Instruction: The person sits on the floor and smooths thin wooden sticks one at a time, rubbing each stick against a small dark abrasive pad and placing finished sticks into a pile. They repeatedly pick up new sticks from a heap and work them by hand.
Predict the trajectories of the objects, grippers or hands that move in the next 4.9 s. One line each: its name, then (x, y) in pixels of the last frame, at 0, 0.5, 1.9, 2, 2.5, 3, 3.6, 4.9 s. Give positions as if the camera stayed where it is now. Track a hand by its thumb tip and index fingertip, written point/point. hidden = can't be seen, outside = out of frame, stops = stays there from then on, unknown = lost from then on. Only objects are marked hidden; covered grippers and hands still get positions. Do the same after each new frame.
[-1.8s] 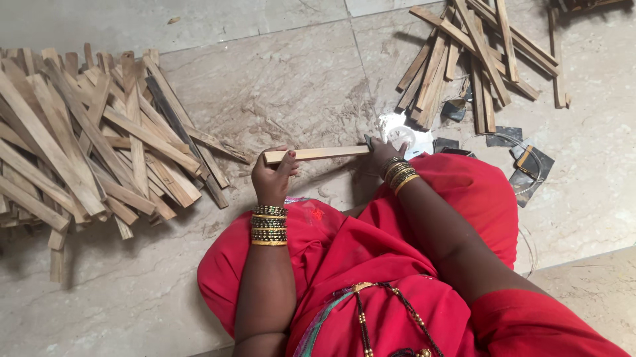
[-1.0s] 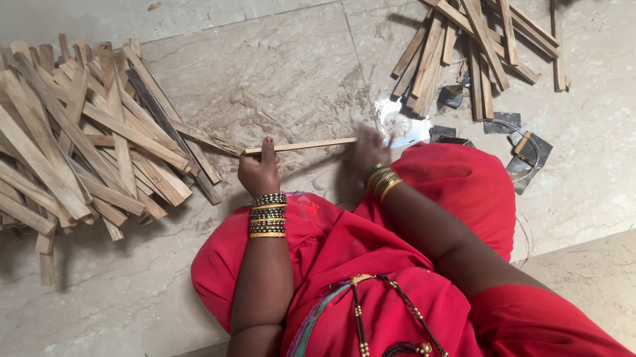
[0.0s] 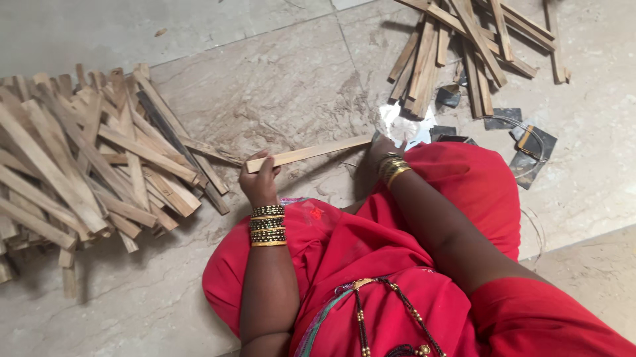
small dark abrasive pad: (377, 139) (296, 159) (377, 132) (375, 131) (369, 126) (372, 118) (470, 87) (450, 76)
thin wooden stick: (311, 152) (316, 157) (321, 148) (318, 147) (63, 133) hidden hidden hidden
left hand: (270, 157)/(266, 152) (276, 175)/(271, 163) (290, 153)/(282, 144) (285, 152)/(277, 144) (65, 218)/(68, 206) (81, 176)/(77, 174) (287, 117)/(288, 110) (323, 140)/(321, 141)
right hand: (372, 139)/(377, 132) (320, 174)/(300, 147) (356, 137)/(367, 126) (357, 134)/(364, 131) (366, 138)/(356, 116) (365, 97)/(350, 93) (480, 87)/(471, 85) (461, 76)/(448, 74)

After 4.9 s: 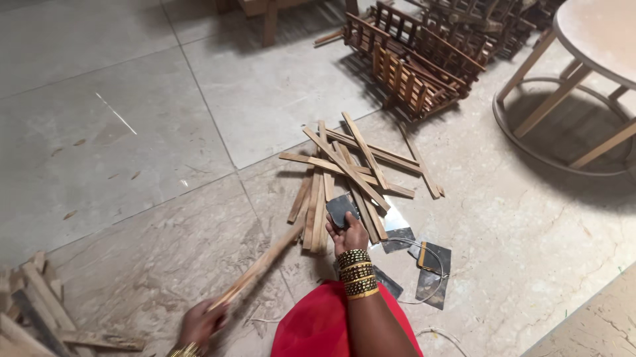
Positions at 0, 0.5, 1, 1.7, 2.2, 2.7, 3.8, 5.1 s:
small dark abrasive pad: (343, 210) (318, 229) (268, 286) (236, 299) (290, 273) (211, 306) (262, 272) (264, 268)
thin wooden stick: (256, 268) (227, 319) (219, 305) (216, 310) (218, 309) (225, 303) (222, 304) (218, 302)
left hand: (229, 297)/(230, 297) (184, 325)/(179, 319) (179, 309)/(179, 315) (177, 313)/(176, 321) (193, 325)/(189, 316) (194, 332)/(199, 318) (189, 331)/(196, 321) (190, 329)/(194, 321)
right hand: (351, 210)/(342, 208) (321, 223)/(322, 225) (257, 291)/(258, 282) (246, 315)/(228, 297) (284, 279)/(281, 264) (236, 317)/(206, 303) (257, 285)/(252, 267) (256, 285)/(254, 261)

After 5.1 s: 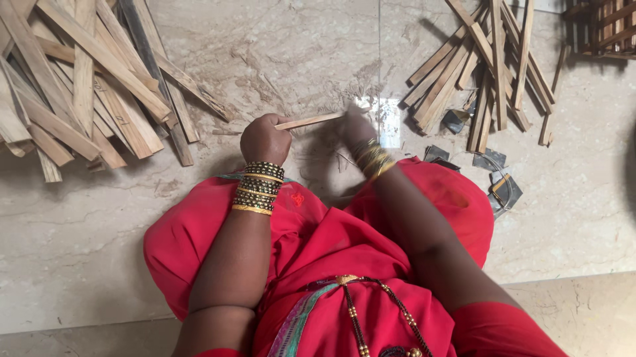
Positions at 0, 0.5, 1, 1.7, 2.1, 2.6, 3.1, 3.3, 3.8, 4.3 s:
small dark abrasive pad: (353, 112) (366, 107) (379, 111) (356, 118) (308, 122) (347, 118) (361, 115) (351, 116) (362, 113) (342, 116)
left hand: (283, 128)/(288, 123) (287, 131)/(290, 124) (289, 133)/(290, 106) (279, 133)/(287, 110) (277, 137)/(286, 110) (275, 133)/(281, 106) (271, 134)/(279, 108) (271, 135)/(279, 116) (280, 139)/(286, 126) (286, 136)/(287, 127)
right hand: (340, 123)/(345, 99) (354, 123)/(363, 98) (372, 116)/(372, 92) (346, 134)/(346, 107) (322, 147)/(308, 117) (336, 136)/(339, 112) (346, 128)/(356, 106) (334, 130)/(342, 109) (354, 123)/(362, 100) (336, 130)/(334, 110)

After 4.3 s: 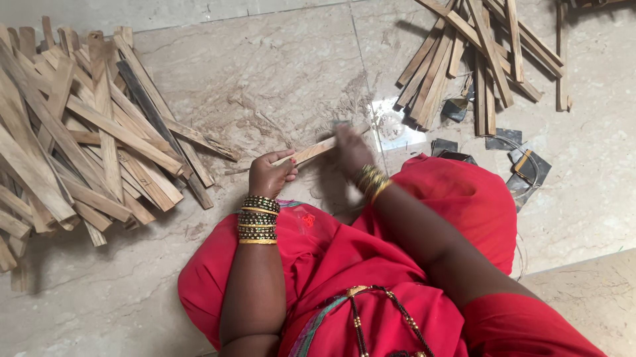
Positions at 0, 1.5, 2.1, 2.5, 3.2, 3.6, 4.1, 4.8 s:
small dark abrasive pad: (343, 130) (371, 121) (369, 127) (376, 120) (360, 137) (394, 110) (475, 102) (472, 103)
thin wooden stick: (320, 149) (329, 150) (326, 150) (306, 122) outside hidden hidden hidden
left hand: (293, 161)/(293, 152) (306, 169)/(305, 155) (301, 169)/(300, 157) (290, 135)/(285, 124) (3, 134)/outside (147, 132)/(91, 128) (305, 126)/(296, 108) (403, 128)/(400, 96)
right hand: (341, 144)/(334, 126) (362, 133)/(362, 119) (357, 136)/(355, 120) (367, 118)/(365, 110) (356, 137)/(354, 127) (395, 111)/(384, 94) (481, 110)/(481, 103) (479, 116)/(473, 109)

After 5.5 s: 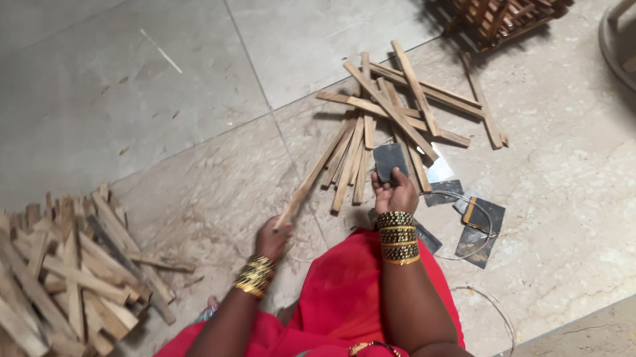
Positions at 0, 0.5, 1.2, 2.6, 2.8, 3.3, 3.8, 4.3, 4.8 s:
small dark abrasive pad: (390, 162) (365, 166) (273, 226) (247, 243) (285, 215) (242, 245) (315, 204) (287, 217) (256, 248)
thin wooden stick: (312, 177) (269, 241) (260, 236) (251, 244) (251, 245) (250, 247) (254, 245) (262, 238) (270, 237)
left hand: (290, 222)/(288, 214) (222, 266)/(229, 261) (239, 258)/(243, 247) (226, 270)/(230, 256) (225, 272)/(231, 256) (226, 269)/(228, 257) (226, 267)/(230, 251) (234, 267)/(241, 256) (240, 267)/(246, 254)
right hand: (398, 170)/(394, 167) (373, 166)/(370, 160) (279, 236)/(272, 225) (271, 253)/(246, 240) (301, 229)/(280, 211) (264, 258)/(242, 242) (307, 219)/(305, 196) (293, 233)/(285, 209) (277, 257)/(261, 239)

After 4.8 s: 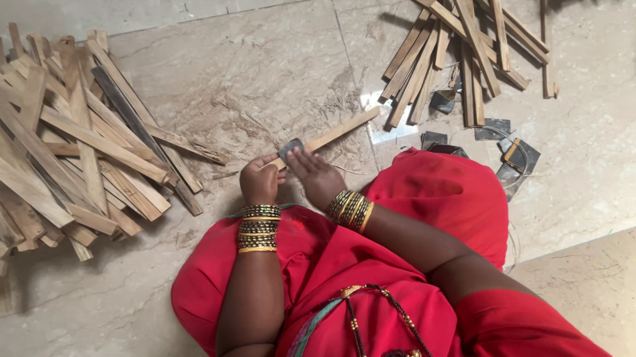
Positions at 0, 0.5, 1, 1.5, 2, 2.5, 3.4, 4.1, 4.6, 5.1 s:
small dark abrasive pad: (291, 151) (365, 105) (307, 131) (364, 104) (333, 121) (293, 145) (329, 131) (336, 129) (372, 120) (318, 141)
left hand: (274, 167)/(279, 156) (300, 166)/(294, 150) (281, 148)/(271, 160) (277, 149)/(272, 161) (276, 149)/(272, 164) (275, 151)/(271, 166) (274, 150)/(270, 165) (270, 152)/(266, 166) (281, 156)/(279, 169) (278, 155)/(274, 175)
right hand: (311, 164)/(299, 142) (368, 116)/(365, 98) (324, 146)/(306, 129) (359, 120)/(359, 94) (337, 138)/(327, 116) (318, 161)/(296, 139) (337, 150)/(326, 126) (329, 154)/(332, 130) (367, 123)/(371, 107) (332, 160)/(319, 137)

